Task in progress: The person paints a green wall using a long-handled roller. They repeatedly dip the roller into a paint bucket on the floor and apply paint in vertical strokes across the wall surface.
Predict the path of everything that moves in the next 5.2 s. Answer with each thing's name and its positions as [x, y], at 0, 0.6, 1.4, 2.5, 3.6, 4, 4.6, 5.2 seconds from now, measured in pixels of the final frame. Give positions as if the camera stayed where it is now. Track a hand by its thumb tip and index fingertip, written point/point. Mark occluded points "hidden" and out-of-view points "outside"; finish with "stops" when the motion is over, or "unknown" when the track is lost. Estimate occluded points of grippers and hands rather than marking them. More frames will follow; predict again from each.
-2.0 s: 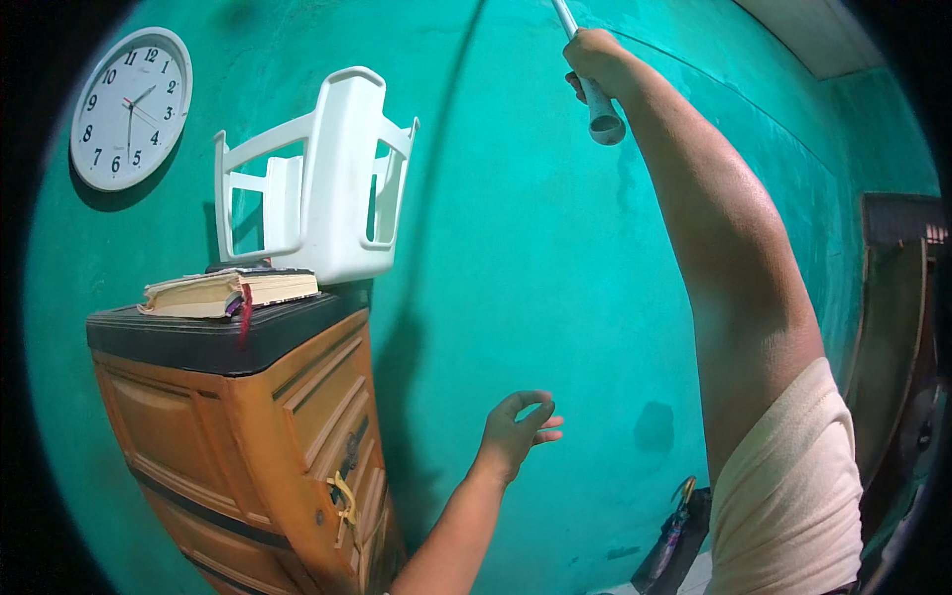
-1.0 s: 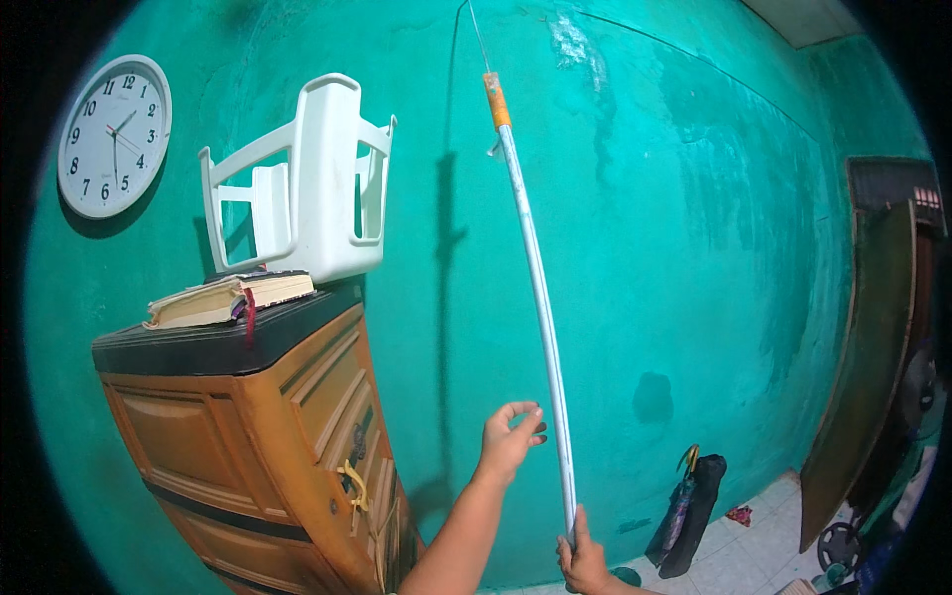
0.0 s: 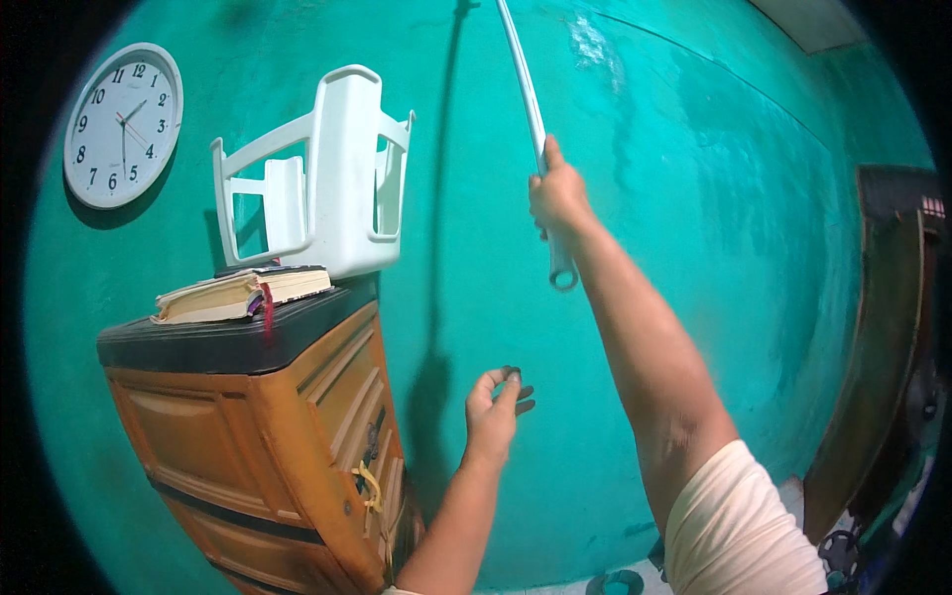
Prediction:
long-handled paint roller with white pole and orange grip: [516, 52] [530, 198] [503, 82] [457, 55] [487, 39] [540, 149] [616, 214] [581, 175]
left hand: [516, 374]/[518, 373] [554, 367]/[557, 376] [500, 260]/[509, 264] [449, 341]/[451, 340] [484, 349]/[478, 348] [530, 339]/[523, 344] [659, 411]/[655, 407] [608, 305]/[605, 317]
right hand: [538, 184]/[554, 145] [548, 483]/[574, 443] [518, 356]/[539, 305] [487, 254]/[511, 205] [494, 224]/[514, 188] [584, 414]/[597, 371] [642, 557]/[650, 522] [605, 484]/[619, 443]

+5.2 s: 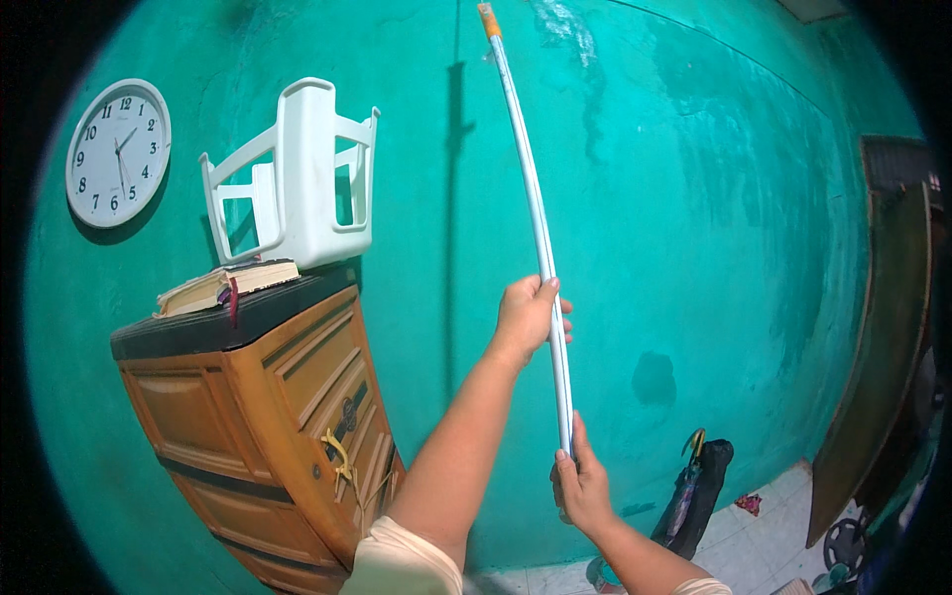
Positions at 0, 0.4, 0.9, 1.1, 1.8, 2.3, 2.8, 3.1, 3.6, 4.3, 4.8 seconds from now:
long-handled paint roller with white pole and orange grip: [525, 152] [533, 212] [492, 79] [487, 82] [512, 205] [462, 124] [474, 169] [448, 92] [459, 89] [502, 196] [506, 211]
left hand: [559, 277]/[560, 291] [567, 394]/[571, 395] [505, 134]/[504, 148] [504, 144]/[502, 157] [537, 378]/[545, 391] [478, 212]/[487, 232] [497, 313]/[507, 326] [464, 219]/[465, 228] [457, 237]/[461, 250] [508, 307]/[512, 327] [536, 338]/[540, 352]
right hand: [562, 459]/[579, 419] [565, 531]/[580, 496] [505, 310]/[531, 263] [504, 319]/[530, 269] [538, 513]/[558, 478] [482, 385]/[505, 338] [508, 470]/[528, 428] [478, 312]/[496, 274] [494, 286]/[512, 244] [551, 483]/[565, 451] [552, 496]/[564, 468]

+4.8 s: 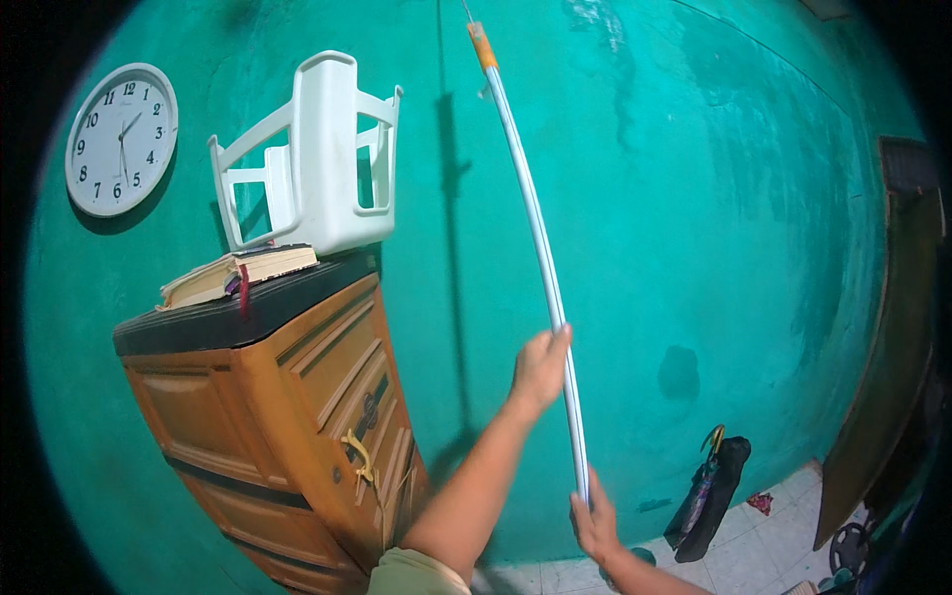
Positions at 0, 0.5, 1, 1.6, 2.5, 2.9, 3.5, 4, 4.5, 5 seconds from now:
long-handled paint roller with white pole and orange grip: [531, 196] [584, 318] [575, 202] [573, 228] [563, 217] [555, 234] [621, 308] [613, 163] [620, 269] [615, 180]
left hand: [564, 332]/[566, 346] [618, 465]/[614, 474] [609, 336]/[611, 353] [603, 360]/[601, 377] [592, 353]/[596, 368] [583, 367]/[588, 383] [634, 470]/[627, 482] [645, 258]/[642, 281] [649, 405]/[644, 425] [647, 279]/[643, 301]
right hand: [577, 496]/[588, 467] [600, 579]/[607, 571] [602, 520]/[600, 527] [583, 527]/[584, 535] [580, 523]/[587, 531] [577, 530]/[585, 534] [594, 584]/[602, 588] [623, 471]/[630, 483] [613, 562]/[627, 563] [624, 480]/[635, 489]

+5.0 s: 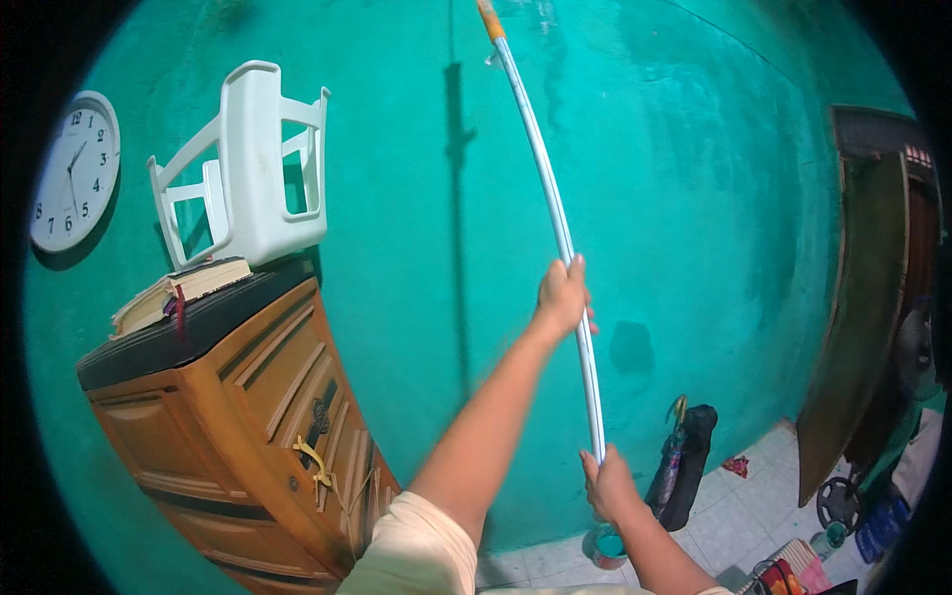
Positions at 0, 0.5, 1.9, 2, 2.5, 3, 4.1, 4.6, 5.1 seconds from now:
long-handled paint roller with white pole and orange grip: [541, 161] [546, 188] [525, 198] [528, 243] [525, 246] [510, 255] [517, 316] [589, 335] [582, 263]
left hand: [580, 257]/[578, 280] [593, 317]/[591, 338] [562, 318]/[563, 336] [571, 374]/[571, 390] [563, 388]/[567, 406] [554, 390]/[558, 403] [564, 451]/[567, 463] [611, 495]/[606, 503] [613, 411]/[609, 425]
right hand: [582, 461]/[596, 468] [592, 498]/[607, 500] [568, 485]/[584, 487] [575, 518]/[589, 518] [569, 530]/[581, 530] [568, 525]/[581, 523] [578, 560]/[590, 556] [590, 585]/[597, 581] [594, 546]/[601, 552]

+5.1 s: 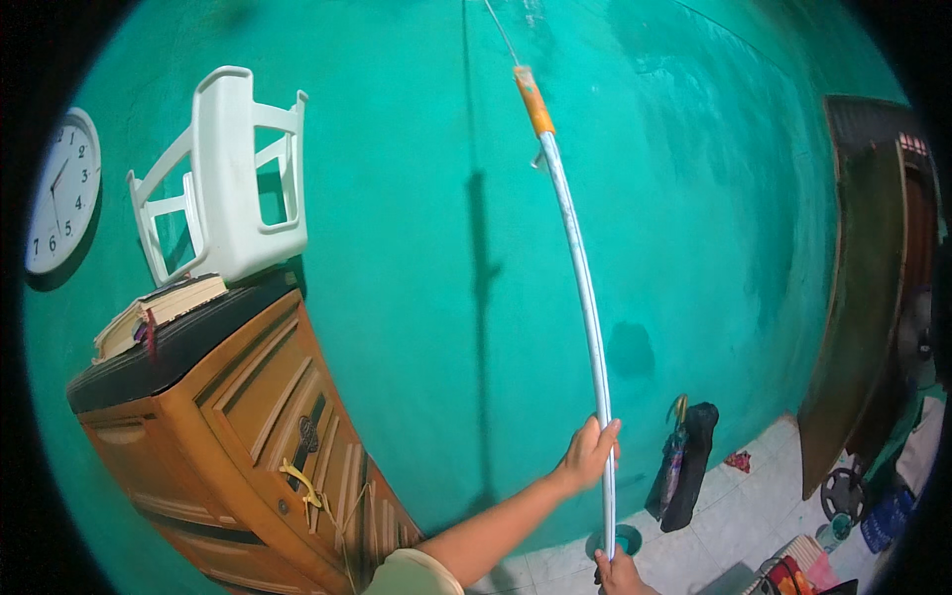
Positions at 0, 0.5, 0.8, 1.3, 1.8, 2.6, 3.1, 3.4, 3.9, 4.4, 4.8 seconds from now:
long-handled paint roller with white pole and orange grip: [580, 265] [630, 329] [617, 254] [646, 285] [595, 177] [590, 151] [607, 198] [603, 161] [608, 170] [609, 200] [608, 85]
left hand: [616, 422]/[611, 435] [641, 500]/[636, 504] [649, 420]/[639, 429] [665, 447]/[655, 453] [641, 304]/[632, 325] [631, 260]/[623, 284] [648, 329]/[638, 347] [650, 279]/[638, 298] [647, 287]/[634, 309] [643, 341]/[636, 361] [624, 207]/[595, 206]
right hand: [597, 557]/[605, 562] [610, 585]/[615, 591] [620, 546]/[622, 553] [629, 564]/[625, 563] [625, 486]/[638, 491] [617, 465]/[631, 471] [621, 512]/[637, 514] [630, 478]/[646, 482] [620, 484]/[634, 489] [613, 536]/[627, 519] [649, 397]/[670, 341]

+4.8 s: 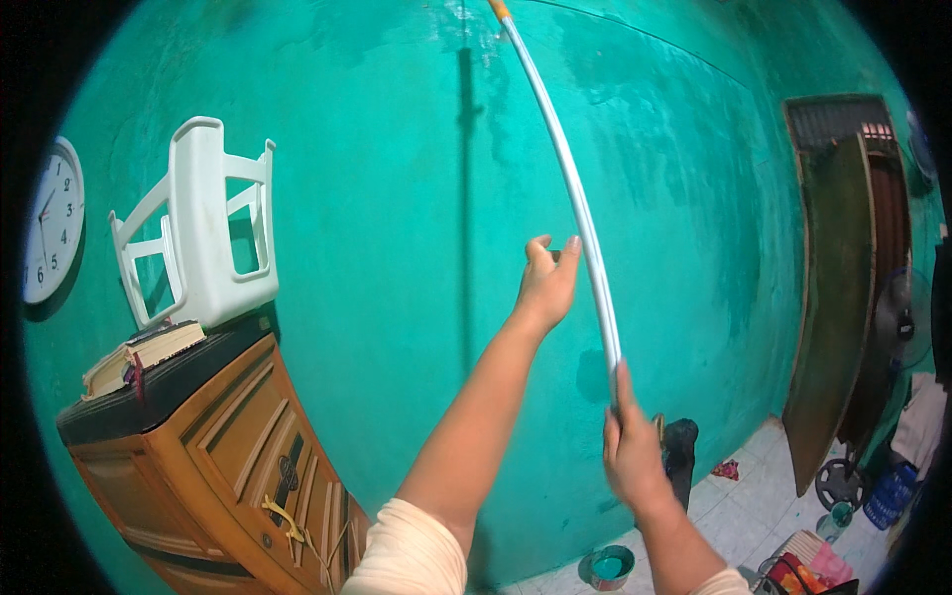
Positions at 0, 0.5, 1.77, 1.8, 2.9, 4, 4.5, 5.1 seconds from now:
long-handled paint roller with white pole and orange grip: [553, 126] outside [628, 84] [626, 73] [618, 120] [608, 11] [620, 62] [565, 12]
left hand: [574, 243]/[549, 244] [564, 331]/[557, 327] [597, 407]/[594, 396] [595, 408]/[592, 397] [561, 436]/[564, 428] [564, 440]/[568, 434] [577, 446]/[582, 440] [578, 448]/[583, 443]
right hand: [610, 422]/[626, 368] [597, 111]/[592, 78] [736, 369]/[747, 305] [734, 337]/[743, 276] [710, 450]/[728, 398] [669, 87]/[668, 60] [735, 284]/[739, 219] [616, 99]/[615, 56]

